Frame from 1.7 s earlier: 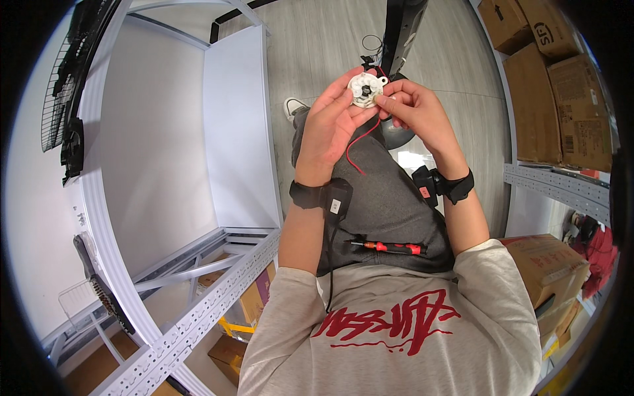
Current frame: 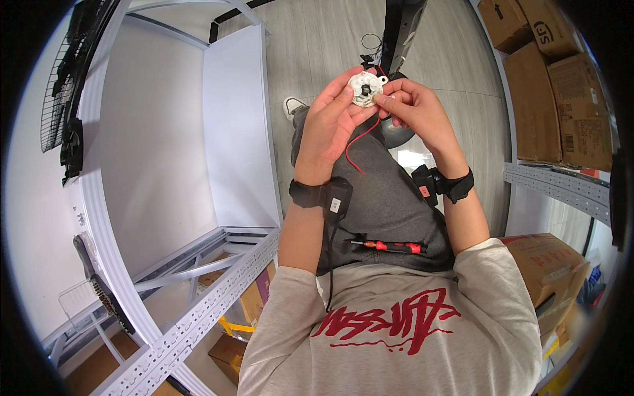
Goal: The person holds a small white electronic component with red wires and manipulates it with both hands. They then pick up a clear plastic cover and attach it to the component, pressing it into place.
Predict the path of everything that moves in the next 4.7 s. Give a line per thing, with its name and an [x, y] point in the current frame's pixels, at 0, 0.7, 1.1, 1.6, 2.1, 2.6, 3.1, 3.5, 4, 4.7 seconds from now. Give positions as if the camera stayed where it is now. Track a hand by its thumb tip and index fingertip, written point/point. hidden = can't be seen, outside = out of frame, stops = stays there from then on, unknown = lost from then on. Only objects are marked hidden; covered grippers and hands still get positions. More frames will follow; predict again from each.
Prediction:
white round gear mechanism with red wires: [366, 89] [364, 89] [365, 90] [365, 90] [366, 89] [368, 88] [382, 94] [383, 98] stops
left hand: [348, 86]/[360, 69] [348, 87]/[361, 69] [349, 85]/[362, 70] [347, 85]/[361, 69] [349, 85]/[361, 69] [350, 83]/[363, 68] [362, 86]/[374, 74] [363, 90]/[376, 78] [365, 94]/[375, 79] [362, 97]/[373, 78]

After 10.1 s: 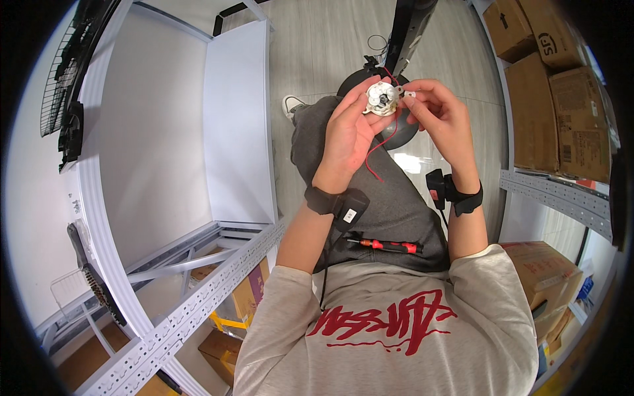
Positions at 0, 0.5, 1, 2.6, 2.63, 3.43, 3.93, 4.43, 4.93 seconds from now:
small white plastic gear: [410, 94] [405, 96] [385, 99] stops
right hand: [410, 100]/[406, 89] [406, 99]/[401, 91] [392, 104]/[390, 94] [393, 102]/[388, 92] [395, 101]/[390, 91] [402, 99]/[395, 88] [397, 101]/[398, 85] [400, 99]/[397, 86] [401, 97]/[397, 84]

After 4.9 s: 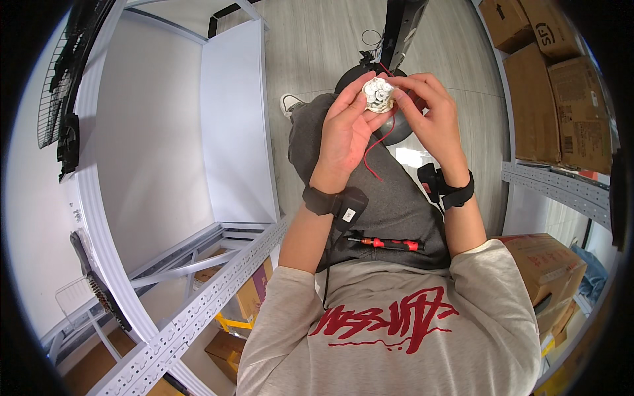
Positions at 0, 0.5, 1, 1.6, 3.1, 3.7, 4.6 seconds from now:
white round gear mechanism with red wires: [378, 95] [378, 95] [378, 95] [377, 95] [374, 94] [338, 84] hidden
small white plastic gear: [381, 96] [381, 95] [381, 95] [380, 95] [378, 94] [339, 81] hidden
left hand: [361, 91]/[370, 74] [358, 91]/[370, 74] [357, 89]/[371, 74] [356, 89]/[370, 74] [355, 90]/[368, 72] [317, 86]/[329, 64] [293, 87]/[299, 70]
right hand: [398, 92]/[393, 79] [402, 91]/[392, 79] [401, 92]/[387, 78] [403, 93]/[388, 78] [402, 93]/[390, 81] [368, 68]/[354, 58] [99, 239]/[82, 214]

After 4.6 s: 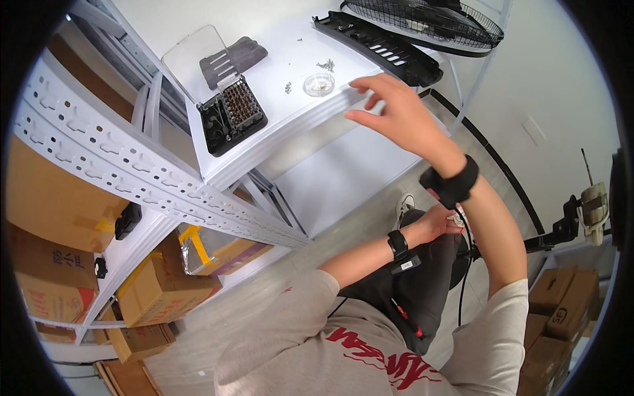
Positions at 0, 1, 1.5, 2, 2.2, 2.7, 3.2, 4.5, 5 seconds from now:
white round gear mechanism with red wires: hidden hidden [471, 222] [480, 246] [477, 245] stops
clear round plastic cover: [319, 84] [345, 105] [472, 223] [465, 257] [460, 255] [456, 256] stops
left hand: [458, 209]/[466, 206] [450, 209]/[456, 206] [460, 209]/[472, 211] [471, 226]/[484, 234] [469, 227]/[481, 234] [467, 228]/[480, 232] [467, 229]/[480, 233] [467, 236]/[479, 239] [469, 238]/[480, 242]
right hand: [354, 117]/[359, 88] [347, 124]/[360, 95] [463, 234]/[477, 211] [456, 269]/[469, 249] [453, 269]/[467, 245] [436, 302]/[444, 298] [422, 314]/[433, 309] [460, 267]/[459, 260] [460, 266]/[460, 262]

